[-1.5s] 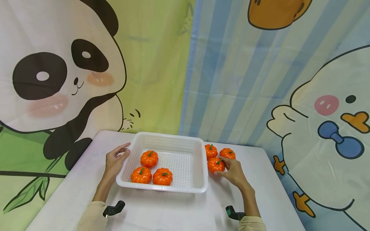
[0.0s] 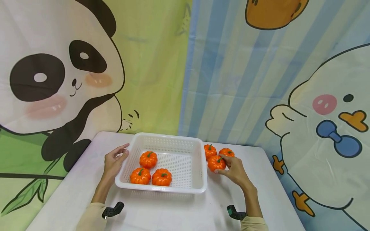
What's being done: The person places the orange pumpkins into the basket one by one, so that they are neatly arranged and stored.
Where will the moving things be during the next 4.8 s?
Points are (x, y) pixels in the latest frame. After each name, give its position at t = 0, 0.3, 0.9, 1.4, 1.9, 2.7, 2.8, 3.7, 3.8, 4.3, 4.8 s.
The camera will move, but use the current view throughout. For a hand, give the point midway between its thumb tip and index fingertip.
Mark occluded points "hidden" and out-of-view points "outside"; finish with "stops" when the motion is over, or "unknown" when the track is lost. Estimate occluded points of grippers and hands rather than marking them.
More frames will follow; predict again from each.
small orange pumpkin: (217, 164) (217, 163) (217, 161) (218, 160) (217, 158) (215, 156) (214, 156) (208, 154) (207, 153) (202, 152) (195, 152)
right hand: (215, 164) (216, 163) (216, 162) (217, 160) (216, 158) (214, 156) (214, 156) (208, 154) (207, 153) (201, 152) (194, 152)

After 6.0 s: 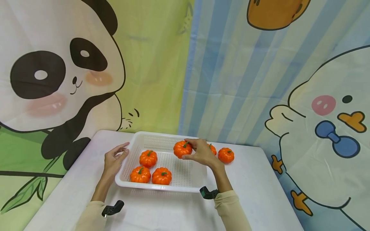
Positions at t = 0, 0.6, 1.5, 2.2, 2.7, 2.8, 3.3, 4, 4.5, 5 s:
small orange pumpkin: (183, 150) (175, 150) (169, 155) (167, 158) stops
right hand: (181, 150) (173, 150) (166, 155) (165, 157) (164, 158) (164, 159) (165, 160) (167, 156) (171, 152) (181, 146)

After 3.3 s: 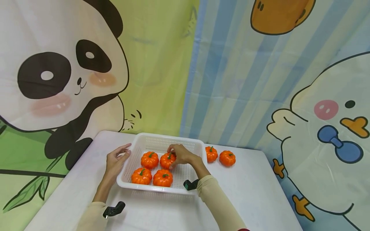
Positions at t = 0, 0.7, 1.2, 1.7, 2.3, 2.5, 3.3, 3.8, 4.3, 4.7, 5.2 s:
right hand: (166, 162) (169, 158) (173, 153) (183, 148) (196, 145) (201, 144) (220, 149) (226, 152) (228, 155) stops

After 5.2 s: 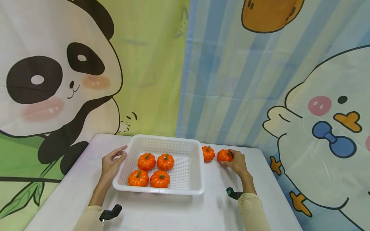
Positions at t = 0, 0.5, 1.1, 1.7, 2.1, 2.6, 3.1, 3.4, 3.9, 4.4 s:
small orange pumpkin: (225, 157) (224, 158) (225, 158) (225, 156) (226, 154) (225, 153) (225, 151) (224, 149) (222, 147) (221, 146)
right hand: (224, 156) (224, 157) (224, 157) (225, 155) (225, 154) (226, 153) (225, 151) (223, 149) (221, 147) (219, 146)

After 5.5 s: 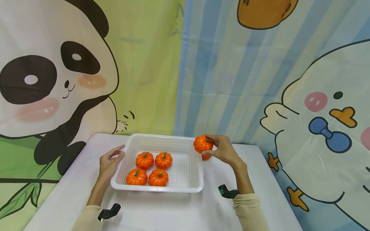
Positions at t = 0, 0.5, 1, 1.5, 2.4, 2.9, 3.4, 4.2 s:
small orange pumpkin: (203, 144) (194, 148) (187, 157) (182, 165) (178, 174) stops
right hand: (202, 145) (193, 149) (184, 158) (180, 166) (176, 175) (176, 177) (176, 178) (179, 170)

